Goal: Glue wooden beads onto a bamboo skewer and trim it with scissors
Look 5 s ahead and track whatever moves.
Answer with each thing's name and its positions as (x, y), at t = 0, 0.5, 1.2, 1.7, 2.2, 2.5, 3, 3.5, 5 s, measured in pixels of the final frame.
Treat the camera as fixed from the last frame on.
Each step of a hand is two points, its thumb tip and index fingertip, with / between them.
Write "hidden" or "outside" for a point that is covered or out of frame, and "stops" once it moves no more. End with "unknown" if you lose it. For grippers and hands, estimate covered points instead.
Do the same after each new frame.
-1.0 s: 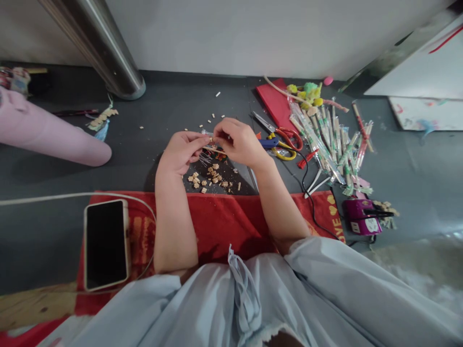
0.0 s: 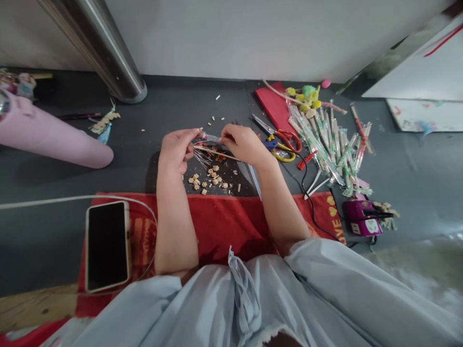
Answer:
small glued wooden bead cluster: (200, 130) (201, 131) (206, 133) (211, 139) (213, 141) (213, 142) (210, 141) (209, 141) (212, 136)
left hand: (198, 132)/(200, 134) (200, 131)/(201, 135) (204, 134)/(207, 136) (214, 143)/(211, 142) (217, 142)/(213, 146) (216, 143)/(211, 145) (217, 140)/(208, 145) (217, 140)/(207, 144) (211, 138)/(209, 142)
right hand: (222, 139)/(223, 143) (221, 146)/(215, 144) (214, 137)/(220, 141) (212, 140)/(209, 140) (214, 144)/(213, 143) (211, 144)/(213, 142) (208, 145)/(210, 142) (206, 146)/(208, 143) (216, 137)/(212, 138)

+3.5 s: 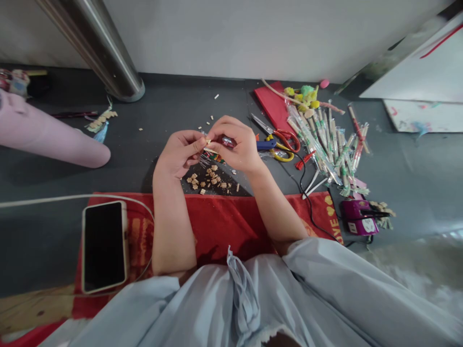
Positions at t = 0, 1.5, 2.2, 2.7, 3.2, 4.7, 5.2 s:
blue hot glue gun: (262, 146) (262, 146) (262, 146) (262, 146) (262, 146) (247, 144) (246, 143)
small glued wooden bead cluster: (208, 141) (211, 135) (218, 133) (218, 133) (212, 138) (203, 135) (207, 136)
left hand: (216, 139)/(205, 144) (209, 137)/(207, 141) (213, 138)/(206, 146) (201, 139)/(204, 135) (214, 139)/(211, 143) (202, 133)/(203, 138) (211, 137)/(208, 142)
right hand: (205, 145)/(206, 143) (214, 136)/(210, 137) (221, 134)/(216, 135) (221, 135)/(216, 136) (216, 140)/(211, 141) (256, 147)/(250, 138) (258, 148)/(250, 137)

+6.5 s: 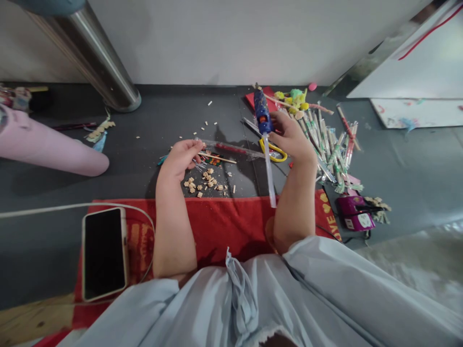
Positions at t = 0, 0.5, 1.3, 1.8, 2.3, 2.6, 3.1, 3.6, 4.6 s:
blue hot glue gun: (263, 115) (249, 117) (234, 121) (233, 122) (236, 122) stops
small glued wooden bead cluster: (203, 144) (198, 136) (189, 131) (191, 131) (193, 133) stops
left hand: (206, 142)/(205, 149) (200, 135)/(200, 140) (191, 127)/(193, 134) (193, 128)/(193, 135) (196, 129)/(195, 136) (196, 130)/(194, 137) (197, 130)/(193, 139) (197, 130)/(195, 135) (198, 132)/(196, 139)
right hand: (261, 134)/(260, 119) (248, 139)/(243, 134) (237, 134)/(235, 146) (234, 135)/(234, 148) (235, 134)/(238, 147) (236, 134)/(239, 147) (237, 134)/(240, 146) (241, 134)/(240, 145) (236, 136)/(241, 147)

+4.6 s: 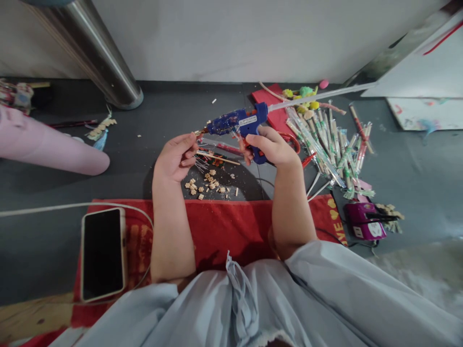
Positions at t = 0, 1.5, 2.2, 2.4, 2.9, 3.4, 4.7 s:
blue hot glue gun: (242, 122) (256, 117) (244, 144) (241, 145) (257, 150) stops
small glued wooden bead cluster: (198, 133) (197, 134) (198, 133) (198, 133) (197, 133) (197, 133) (205, 141)
left hand: (200, 132)/(197, 140) (200, 130)/(198, 137) (201, 130)/(198, 135) (200, 129)/(198, 135) (200, 129)/(197, 135) (200, 130)/(198, 135) (204, 141)/(205, 146)
right hand: (240, 137)/(245, 149) (250, 136)/(249, 139) (259, 147)/(248, 135) (244, 152)/(236, 149) (218, 176)/(213, 181) (210, 171)/(206, 174) (213, 142)/(215, 144)

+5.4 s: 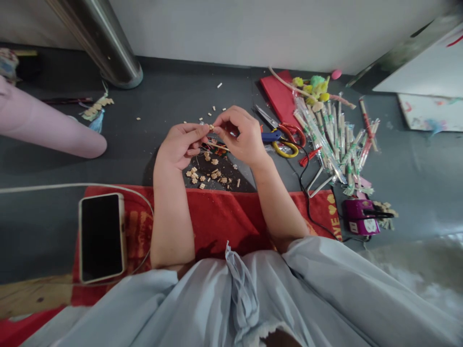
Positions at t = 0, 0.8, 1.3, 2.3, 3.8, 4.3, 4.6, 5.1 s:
small glued wooden bead cluster: (210, 127) (210, 128) hidden hidden hidden (221, 121) (219, 119) (216, 120)
left hand: (212, 126)/(208, 133) (213, 126)/(209, 134) (216, 127)/(209, 135) (193, 108)/(186, 123) (195, 117)/(190, 125) (202, 128)/(199, 131) (214, 128)/(212, 123) (216, 123)/(208, 124)
right hand: (215, 125)/(214, 129) (214, 127)/(215, 131) (218, 128)/(212, 126) (200, 150)/(206, 147) (213, 139)/(212, 143) (221, 114)/(217, 120) (220, 111)/(213, 117) (218, 115)/(210, 118)

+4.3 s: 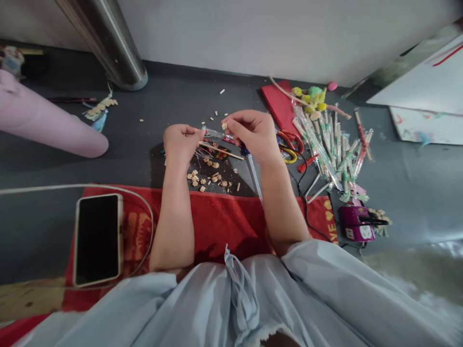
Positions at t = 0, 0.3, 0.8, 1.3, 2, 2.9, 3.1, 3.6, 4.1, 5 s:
small glued wooden bead cluster: (224, 125) (223, 123) (220, 125) (218, 128) stops
left hand: (204, 132)/(201, 135) (216, 132)/(215, 127) (219, 127)/(212, 128) (219, 127)/(210, 129) (220, 132)/(212, 132) (220, 129)/(211, 128) (221, 127)/(210, 128) (219, 126)/(212, 128) (218, 131)/(209, 133) (219, 130)/(212, 129)
right hand: (225, 119)/(220, 125) (224, 116)/(217, 121) (222, 120)/(214, 122) (219, 127)/(214, 127) (217, 130)/(214, 132) (217, 127)/(216, 128) (217, 126)/(215, 127) (216, 127)/(213, 124) (215, 129)/(212, 129) (215, 129)/(213, 129)

